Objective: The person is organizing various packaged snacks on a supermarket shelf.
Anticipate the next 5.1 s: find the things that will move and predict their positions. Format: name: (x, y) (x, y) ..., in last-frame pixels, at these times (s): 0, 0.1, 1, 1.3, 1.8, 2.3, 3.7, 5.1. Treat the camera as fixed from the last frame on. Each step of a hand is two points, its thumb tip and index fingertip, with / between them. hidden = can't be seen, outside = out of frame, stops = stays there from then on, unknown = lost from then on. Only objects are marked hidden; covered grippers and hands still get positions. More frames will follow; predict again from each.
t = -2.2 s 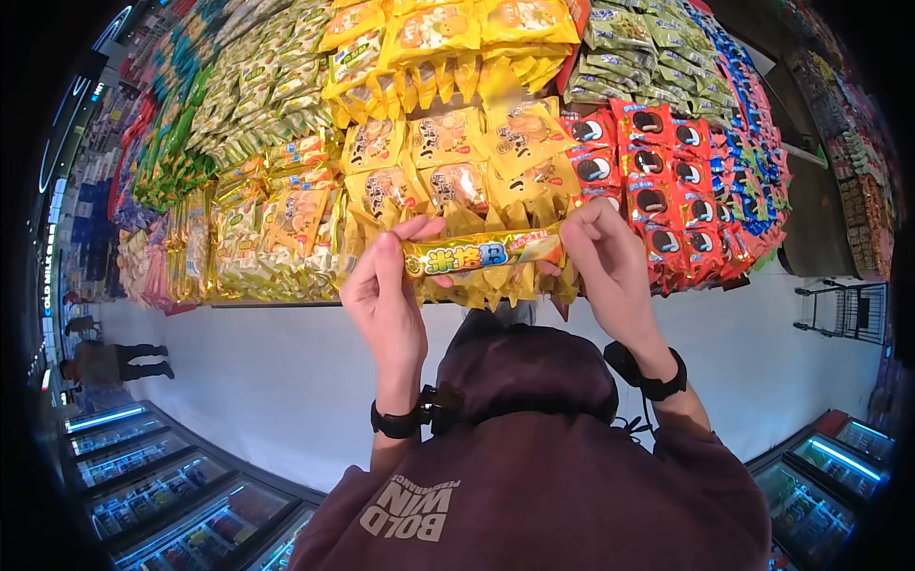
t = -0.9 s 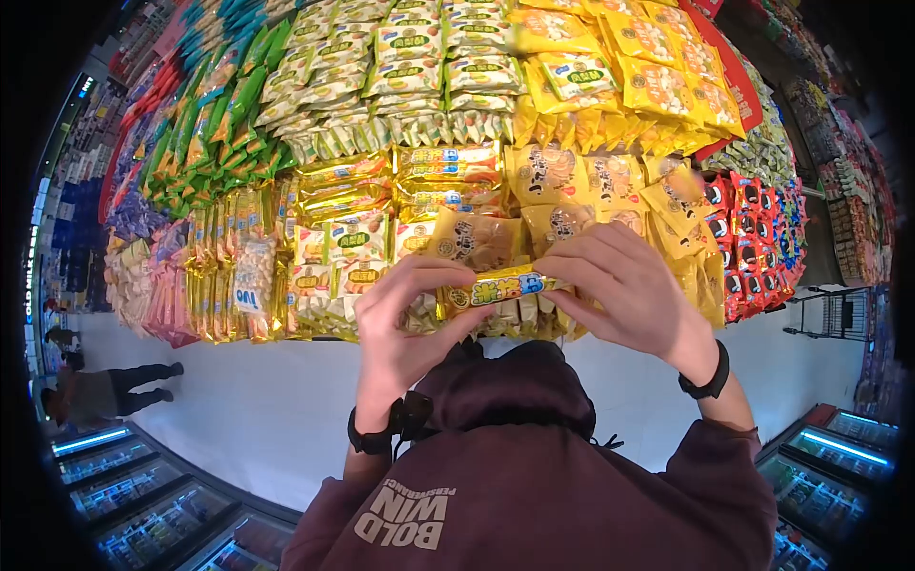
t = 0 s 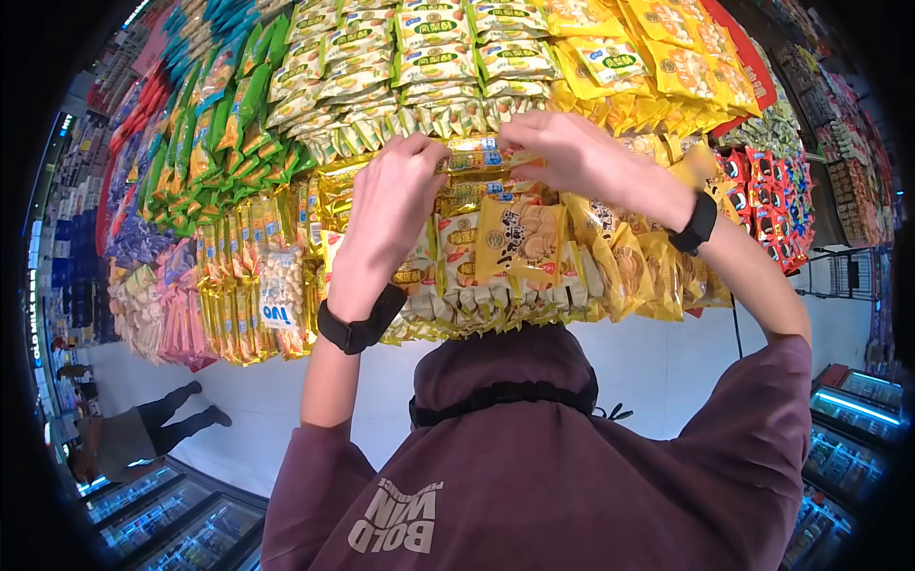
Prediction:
long gold rice-roll snack bar: (473, 151) (474, 150) (480, 145) (487, 144) (492, 144) (493, 150) (470, 156) (470, 156)
green and white pineapple cake packet: (400, 240) (400, 240) (400, 240) (400, 240) (400, 240) (400, 240) (399, 238) (429, 250)
left hand: (439, 176)/(441, 159) (442, 176)/(444, 155) (406, 149)/(411, 136) (445, 152)/(442, 142) (468, 175)/(456, 157) (466, 177)/(450, 154) (393, 262)/(391, 215) (415, 273)/(401, 237)
right hand: (519, 173)/(519, 150) (521, 173)/(517, 149) (548, 142)/(548, 135) (537, 137)/(543, 148) (538, 137)/(544, 146) (533, 165)/(539, 140) (503, 275)/(487, 199) (443, 277)/(434, 242)

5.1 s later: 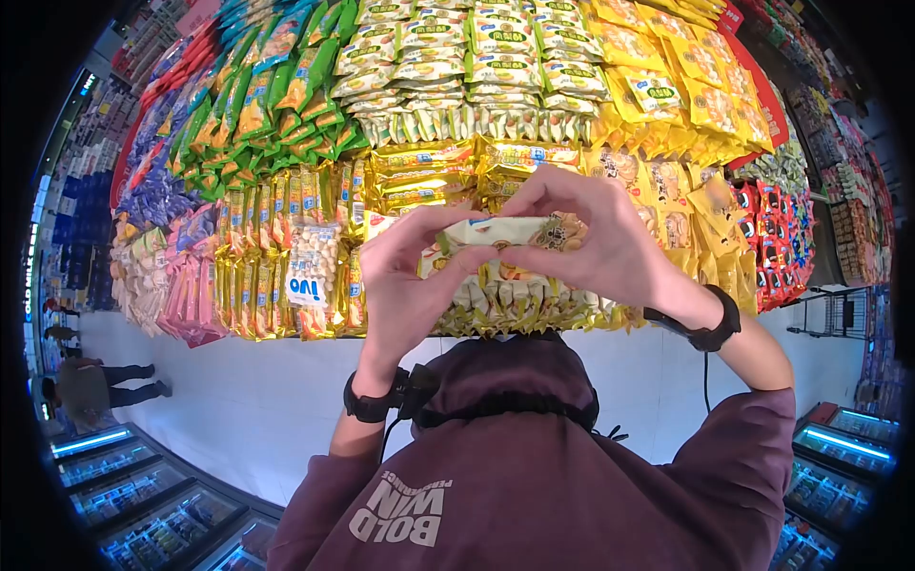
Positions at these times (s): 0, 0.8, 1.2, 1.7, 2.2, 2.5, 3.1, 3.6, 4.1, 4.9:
green and white pineapple cake packet: (496, 231) (496, 229) (491, 222) (489, 231) (493, 234) (505, 261) (507, 266) (509, 255) (497, 228) (469, 235)
left hand: (481, 251)/(476, 213) (462, 236)/(465, 208) (490, 244)/(482, 213) (497, 251)/(477, 232) (510, 264)/(506, 245) (514, 287)/(521, 274) (515, 296)/(522, 282) (502, 281)/(486, 267) (477, 241)/(461, 197) (420, 222)/(433, 226)
right hand: (514, 254)/(512, 219) (519, 251)/(515, 212) (514, 241)/(507, 219) (518, 241)/(510, 212) (511, 237)/(503, 215) (511, 234)/(496, 228) (520, 242)/(504, 232) (499, 264)/(542, 277) (521, 226)/(536, 247) (512, 218)/(525, 241)

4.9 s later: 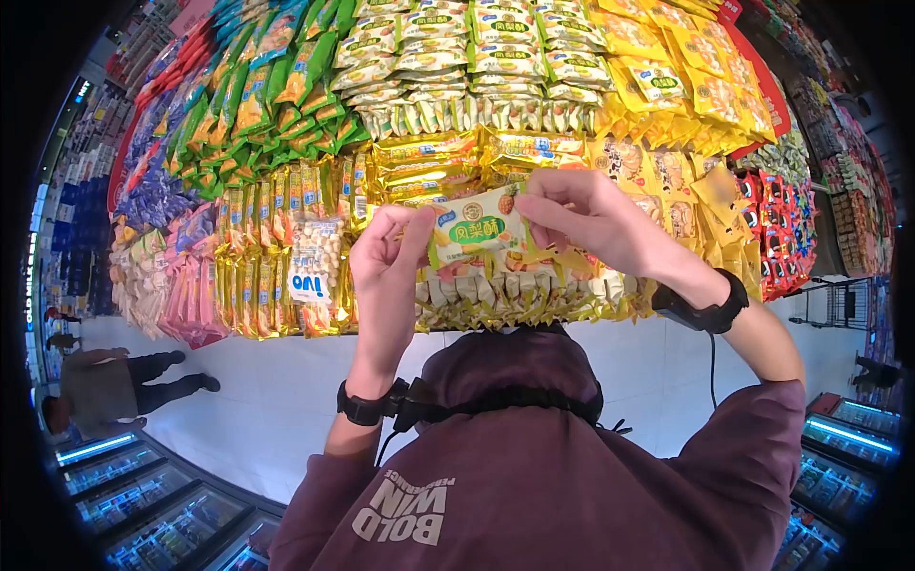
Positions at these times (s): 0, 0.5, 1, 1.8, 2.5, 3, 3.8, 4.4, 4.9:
green and white pineapple cake packet: (476, 226) (471, 208) (488, 210) (505, 37) (504, 34) hidden hidden hidden hidden
left hand: (427, 214)/(439, 217) (421, 214)/(444, 235) (447, 203)/(456, 236) (436, 197)/(454, 209) (441, 206)/(451, 209) (449, 210)/(460, 213) (445, 209)/(455, 213) (435, 213)/(447, 216) unknown
right hand: (521, 208)/(534, 231) (512, 204)/(532, 231) (521, 235)/(524, 177) (511, 50)/(508, 28) (501, 54)/(500, 31) (425, 65)/(429, 57) (427, 31)/(420, 1) (420, 30)/(423, 8) (439, 29)/(434, 1)

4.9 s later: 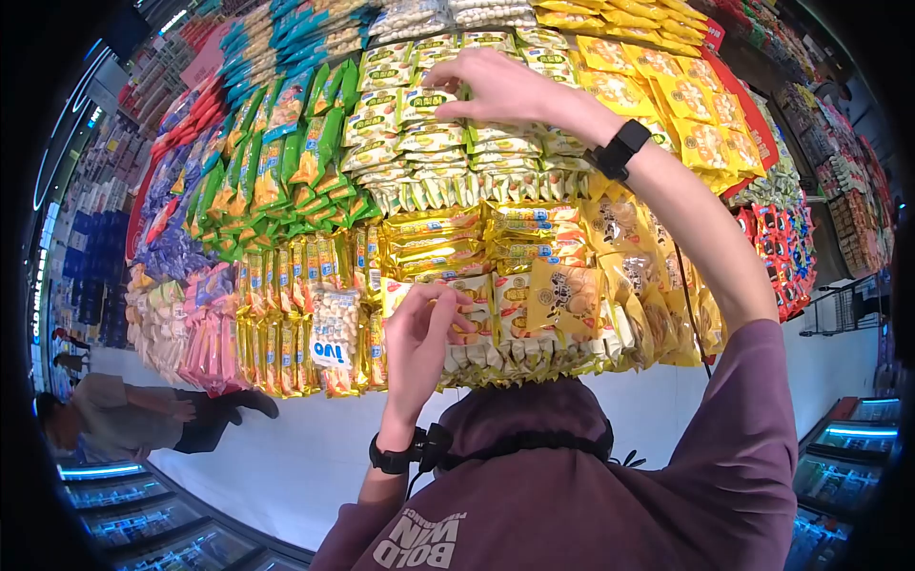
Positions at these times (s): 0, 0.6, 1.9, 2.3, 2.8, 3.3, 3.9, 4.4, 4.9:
right hand: (438, 109)/(432, 78) (433, 89)/(445, 69) (445, 64)/(432, 47) (395, 75)/(386, 57) (378, 75)/(377, 56) (438, 80)/(431, 60) (532, 48)/(523, 34) (433, 119)/(414, 89) (492, 50)/(486, 26)

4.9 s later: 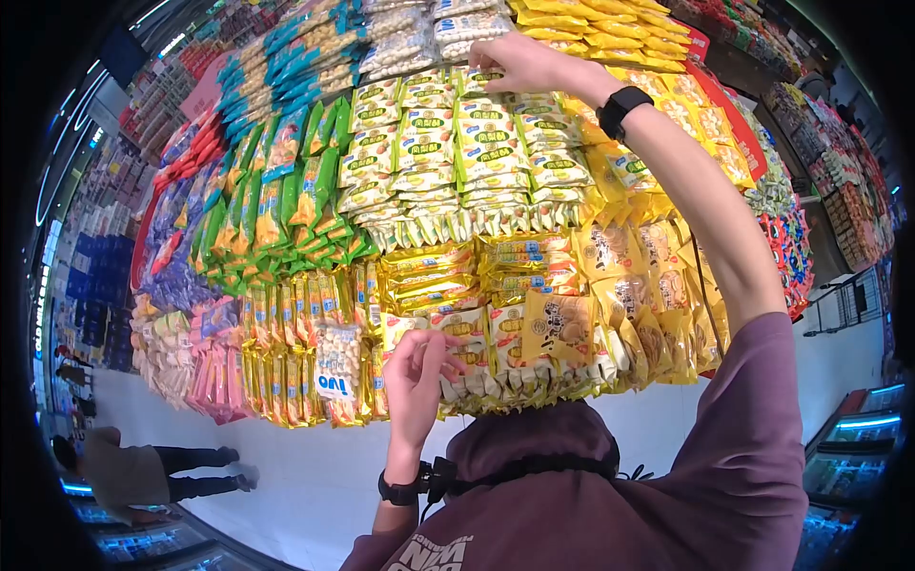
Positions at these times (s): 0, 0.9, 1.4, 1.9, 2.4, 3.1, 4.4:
yellow round-cracker packet: (559, 327) (559, 327) (559, 327) (559, 327) (559, 327) (560, 330) (670, 334)
left hand: (437, 338)/(448, 339) (442, 336)/(453, 343) (433, 342)/(445, 345) (442, 348)/(454, 349) (439, 356)/(449, 355) (475, 353)/(482, 350) (655, 352)/(651, 344)
right hand: (479, 85)/(471, 60) (427, 101)/(422, 82) (423, 99)/(420, 81) (481, 174)/(482, 145) (558, 293)/(564, 277) (569, 312)/(567, 292) (685, 297)/(689, 297)

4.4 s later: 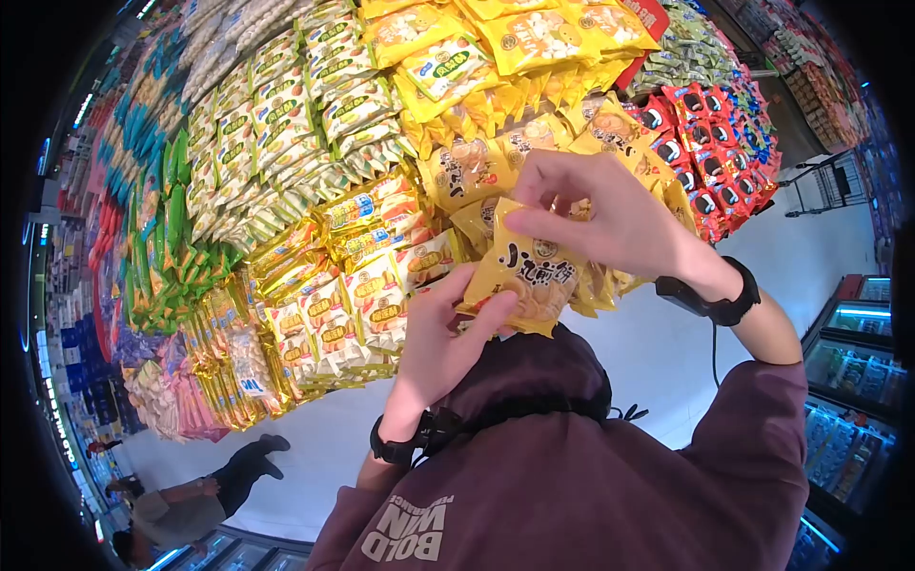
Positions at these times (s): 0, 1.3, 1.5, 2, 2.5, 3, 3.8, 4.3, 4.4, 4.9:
yellow round-cracker packet: (526, 271) (607, 226) (585, 218) (621, 183) (625, 196) (624, 202) (634, 212) (591, 191) stops
left hand: (507, 298)/(508, 286) (617, 251)/(588, 215) (598, 242)/(568, 213) (630, 264)/(626, 212) (616, 237)/(586, 195) (626, 240)/(596, 197) (621, 238)/(589, 192) (609, 230)/(563, 188) stops
right hand: (515, 225)/(533, 219) (631, 204)/(607, 171) (628, 180)/(611, 137) (637, 206)/(598, 147) (657, 211)/(621, 161) (646, 198)/(613, 148) (657, 210)/(619, 152) (644, 224)/(584, 163) (642, 222)/(588, 166) (638, 232)/(587, 164)

